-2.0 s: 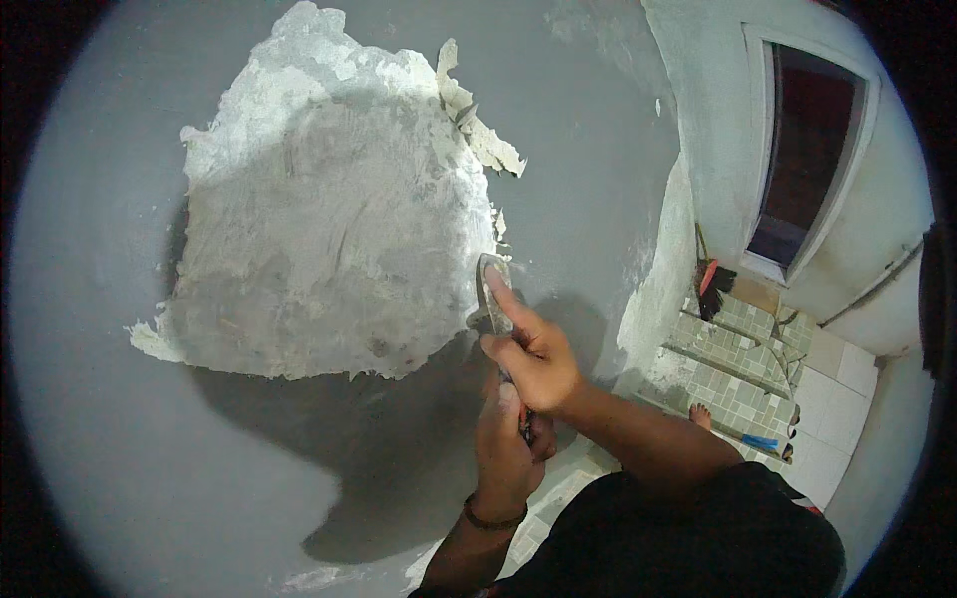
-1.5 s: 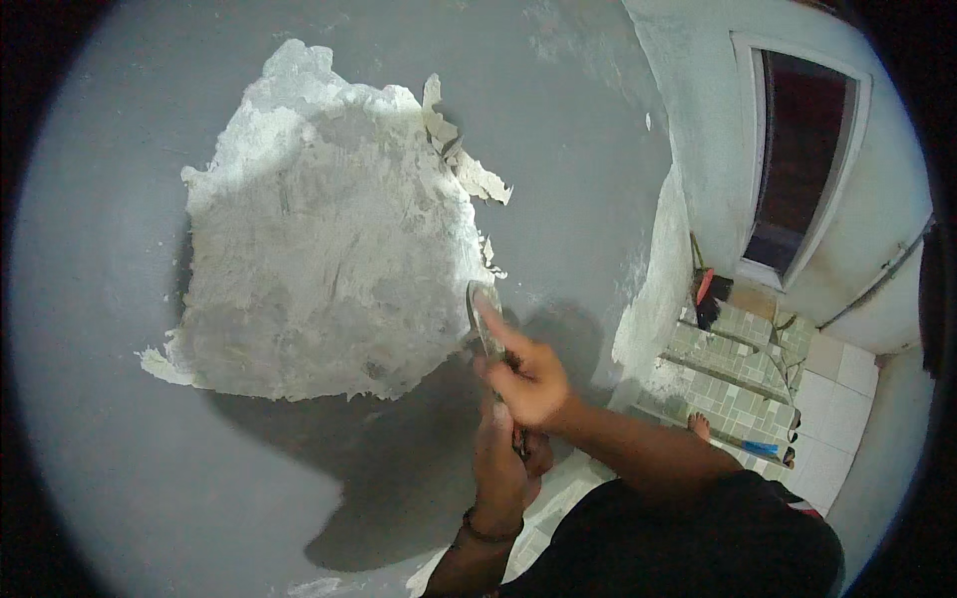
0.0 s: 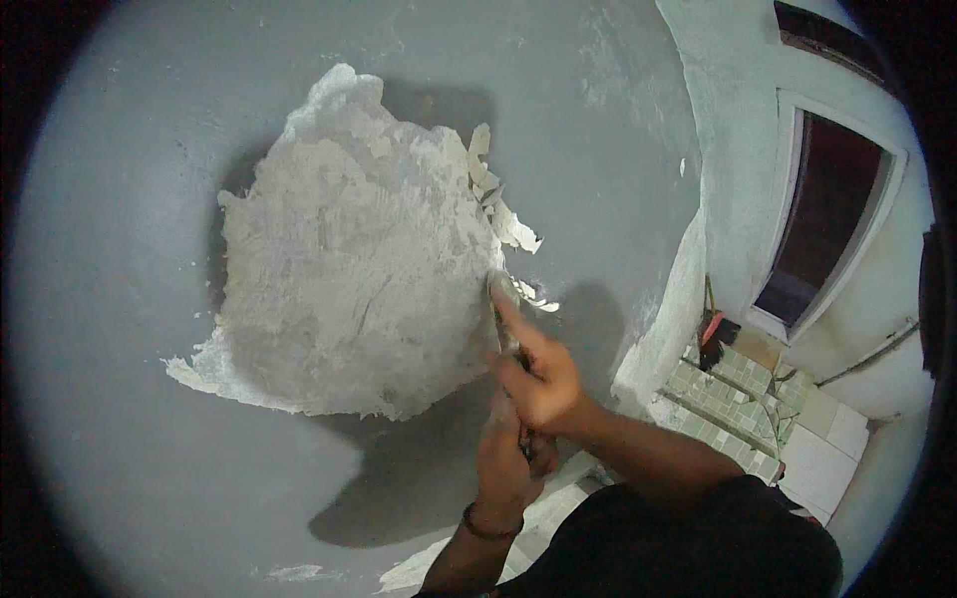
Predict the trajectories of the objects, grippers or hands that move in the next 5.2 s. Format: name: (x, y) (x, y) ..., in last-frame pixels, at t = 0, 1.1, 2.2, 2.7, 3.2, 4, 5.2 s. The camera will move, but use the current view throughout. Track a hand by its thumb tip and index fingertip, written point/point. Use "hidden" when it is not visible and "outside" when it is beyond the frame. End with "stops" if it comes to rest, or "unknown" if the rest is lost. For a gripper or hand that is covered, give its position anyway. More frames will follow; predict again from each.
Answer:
metal paint scraper: (516, 353) (509, 348) (499, 338) (486, 396) (473, 422) (476, 411) (475, 462)
left hand: (498, 389)/(531, 387) (490, 379)/(523, 395) (485, 389)/(522, 407) (481, 438)/(511, 446) (468, 441)/(499, 450) (478, 439)/(509, 431) (476, 492)/(495, 497)
right hand: (498, 349)/(503, 277) (485, 341)/(488, 263) (480, 354)/(480, 271) (465, 405)/(456, 328) (451, 426)/(425, 356) (455, 422)/(430, 356) (455, 472)/(458, 411)

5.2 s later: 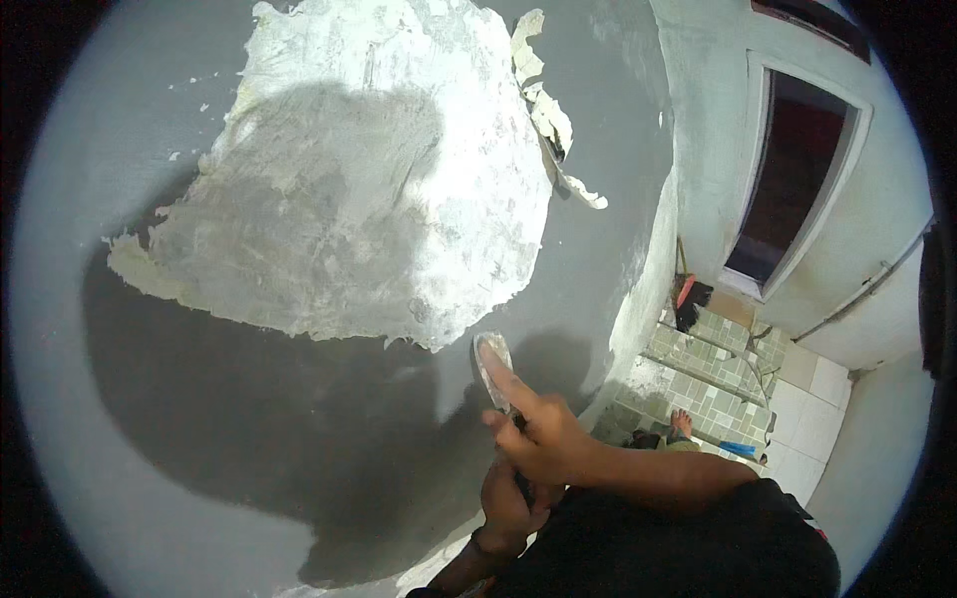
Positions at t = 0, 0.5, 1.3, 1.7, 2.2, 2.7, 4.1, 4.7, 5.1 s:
metal paint scraper: (510, 408) (507, 399) (500, 383) (504, 395) (512, 398) (517, 389) (520, 384) (517, 369) (517, 380)
left hand: (512, 447)/(532, 450) (544, 462)/(526, 444) (542, 448)/(521, 434) (526, 440)/(531, 440) (499, 429)/(538, 441) (529, 429)/(542, 442) (509, 406)/(544, 430) (499, 406)/(538, 432) (504, 409)/(545, 436)
right hand: (490, 422)/(488, 343) (489, 418)/(486, 343) (489, 404)/(482, 331) (492, 394)/(488, 322) (499, 396)/(489, 325) (506, 393)/(497, 329) (506, 384)/(499, 319) (507, 380)/(502, 312) (504, 377)/(500, 311)

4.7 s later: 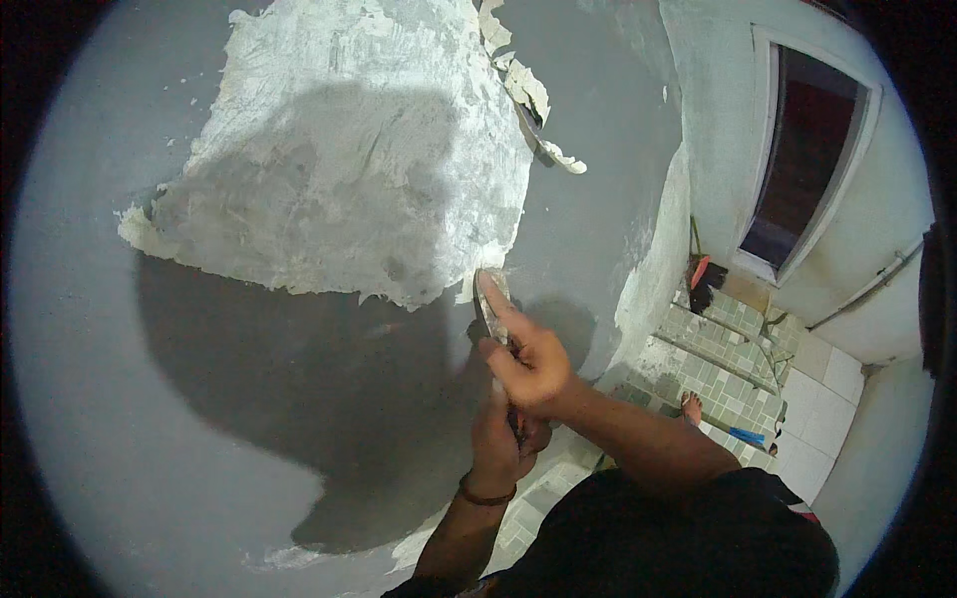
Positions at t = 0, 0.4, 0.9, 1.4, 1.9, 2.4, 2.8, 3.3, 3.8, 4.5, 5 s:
metal paint scraper: (502, 345) (501, 356) (501, 344) (499, 339) (501, 336) (499, 318) (499, 345) (497, 341) (490, 352) (476, 369) (506, 332)
left hand: (484, 383)/(524, 411) (487, 386)/(529, 417) (490, 375)/(525, 404) (477, 375)/(513, 400) (481, 375)/(517, 412) (481, 364)/(521, 387) (484, 367)/(520, 393) (486, 374)/(521, 397) (489, 397)/(515, 422) (467, 398)/(500, 429) (509, 387)/(533, 386)
right hand: (490, 356)/(487, 286) (487, 352)/(484, 284) (488, 347)/(485, 286) (484, 344)/(480, 283) (489, 337)/(489, 272) (487, 330)/(490, 265) (488, 332)/(487, 265) (486, 343)/(481, 275) (476, 368)/(468, 297) (469, 367)/(459, 290) (494, 340)/(495, 269)

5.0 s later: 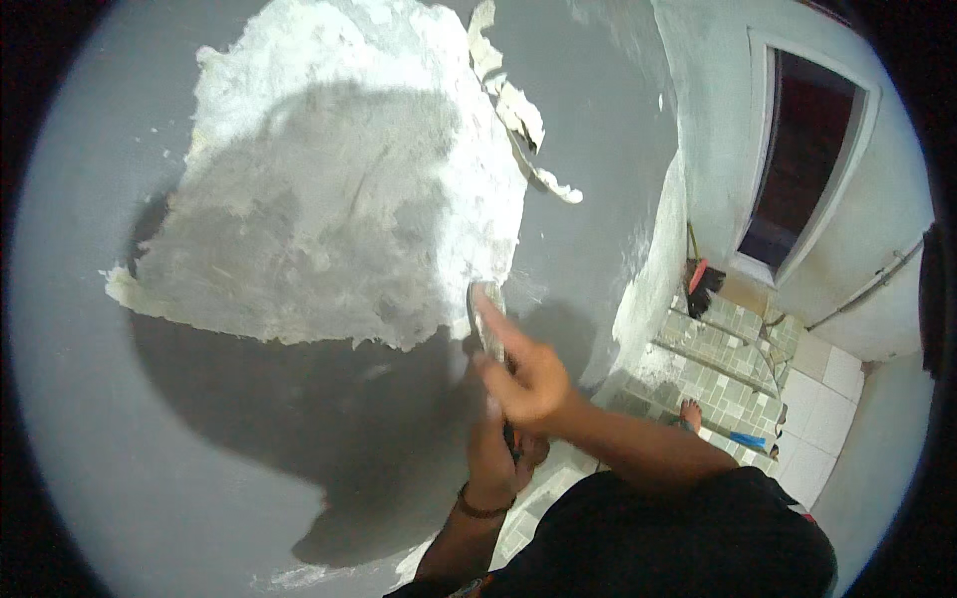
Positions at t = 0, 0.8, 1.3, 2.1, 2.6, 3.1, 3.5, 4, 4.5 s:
metal paint scraper: (499, 359) (524, 348) (509, 371) (517, 353) (516, 341) (521, 346) (526, 339) (522, 339) (528, 304)
left hand: (502, 414)/(527, 410) (516, 389)/(540, 387) (553, 437)/(530, 419) (552, 427)/(535, 407) (546, 412)/(532, 405) (557, 394)/(541, 390) (559, 409)/(543, 403) (555, 414)/(536, 400) (524, 353)/(550, 363)
right hand: (487, 367)/(487, 296) (506, 350)/(526, 269) (494, 386)/(507, 299) (500, 360)/(516, 284) (501, 350)/(516, 275) (510, 339)/(517, 264) (509, 347)/(515, 263) (504, 353)/(513, 281) (510, 321)/(520, 248)

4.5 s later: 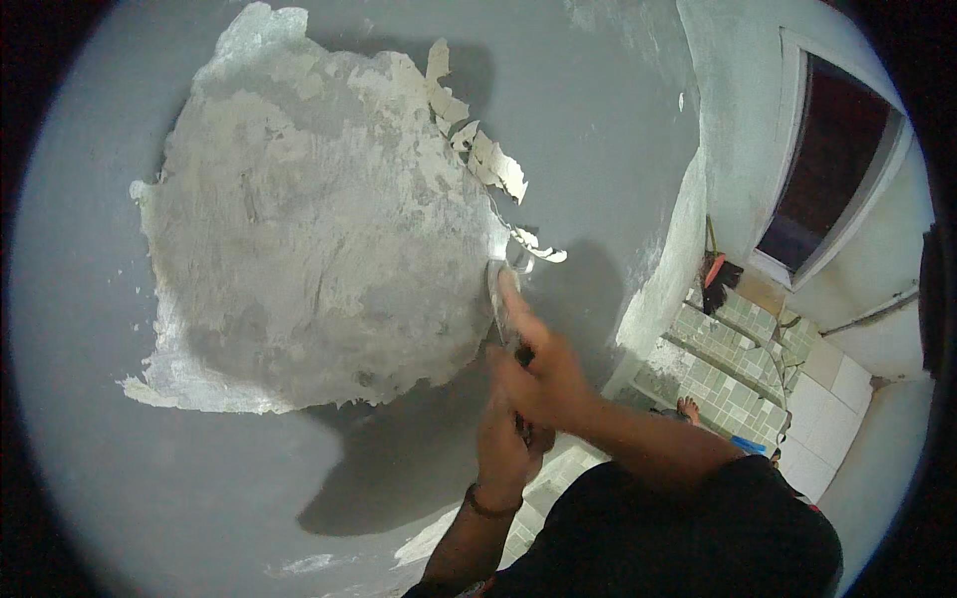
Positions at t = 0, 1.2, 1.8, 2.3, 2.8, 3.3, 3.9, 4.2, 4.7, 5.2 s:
metal paint scraper: (514, 347) (563, 356) (543, 378) (543, 384) (539, 376) (521, 355) (541, 404) (533, 399) (534, 406) (522, 420)
left hand: (509, 393)/(534, 404) (561, 391)/(591, 401) (573, 411)/(567, 390) (571, 419)/(558, 389) (564, 416)/(553, 387) (539, 400)/(561, 410) (576, 422)/(562, 396) (581, 425)/(557, 396) (572, 422)/(555, 398) (559, 470)/(549, 445)
right hand: (495, 366)/(510, 287) (547, 363)/(547, 286) (524, 394)/(506, 337) (522, 392)/(504, 336) (514, 392)/(498, 332) (506, 381)/(490, 311) (521, 422)/(495, 364) (520, 413)/(491, 360) (511, 421)/(484, 367) (498, 441)/(490, 372)

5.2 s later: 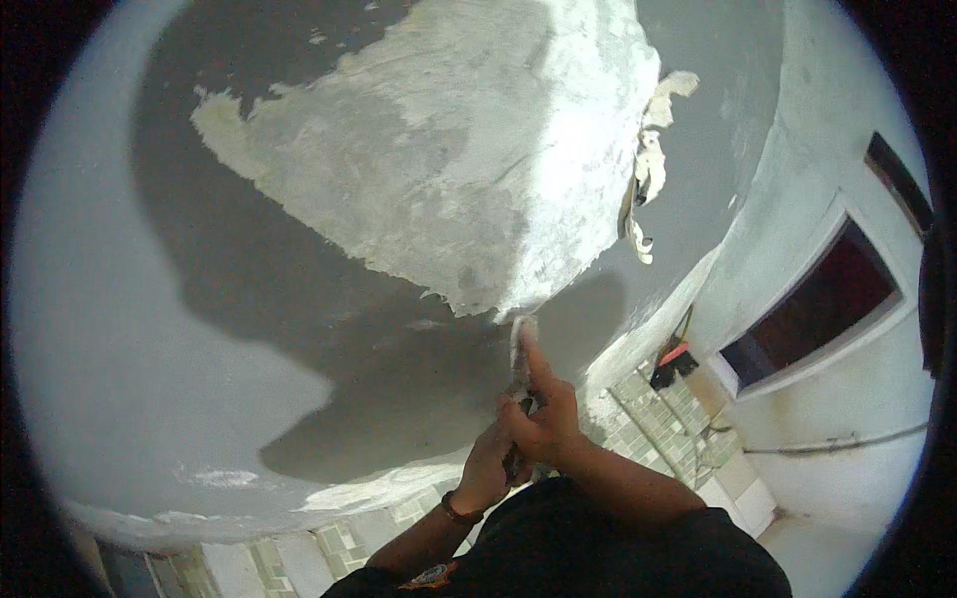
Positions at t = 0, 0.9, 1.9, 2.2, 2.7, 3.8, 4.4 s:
metal paint scraper: (522, 393) (470, 401) (465, 400) (466, 402) (464, 396) (534, 380) (496, 437)
left hand: (531, 456)/(526, 430) (468, 450)/(467, 459) (446, 418)/(462, 451) (445, 419)/(461, 454) (448, 418)/(468, 438) (511, 411)/(514, 417) (494, 450)/(484, 443)
right hand: (502, 403)/(523, 334) (456, 410)/(491, 333) (449, 403)/(493, 325) (452, 403)/(496, 323) (450, 397)/(493, 323) (540, 396)/(565, 351) (653, 547)/(662, 548)

